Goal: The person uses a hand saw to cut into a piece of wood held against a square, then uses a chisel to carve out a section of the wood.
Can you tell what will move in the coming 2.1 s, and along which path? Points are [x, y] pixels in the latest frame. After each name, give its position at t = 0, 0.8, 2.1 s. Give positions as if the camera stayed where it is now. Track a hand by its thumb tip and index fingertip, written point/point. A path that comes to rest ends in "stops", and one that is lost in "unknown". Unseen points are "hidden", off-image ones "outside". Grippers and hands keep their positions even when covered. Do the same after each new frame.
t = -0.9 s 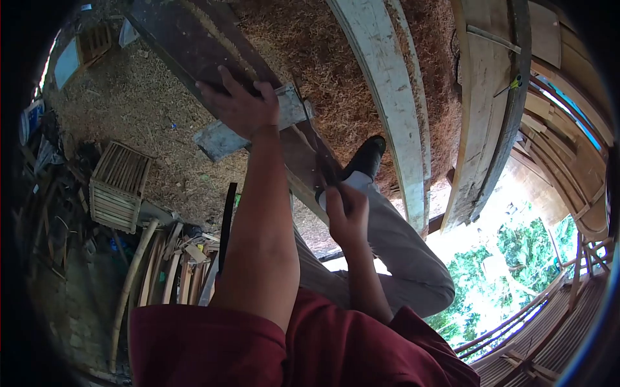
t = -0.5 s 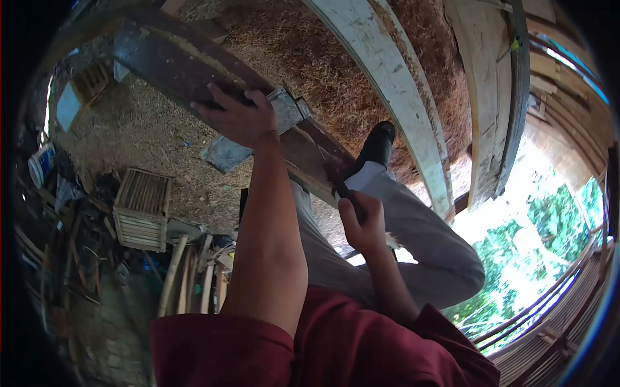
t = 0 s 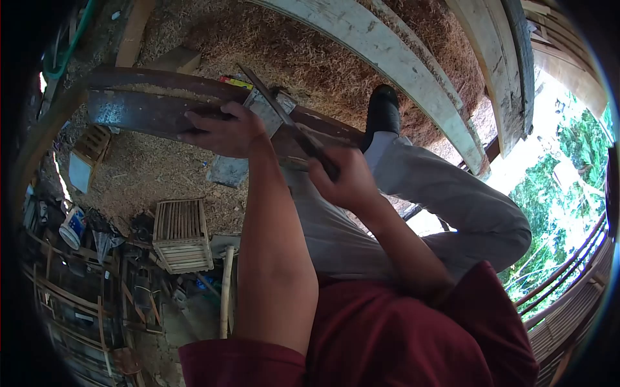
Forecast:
right hand: [313, 159]/[326, 167] [324, 169]/[334, 176] [309, 149]/[317, 156]

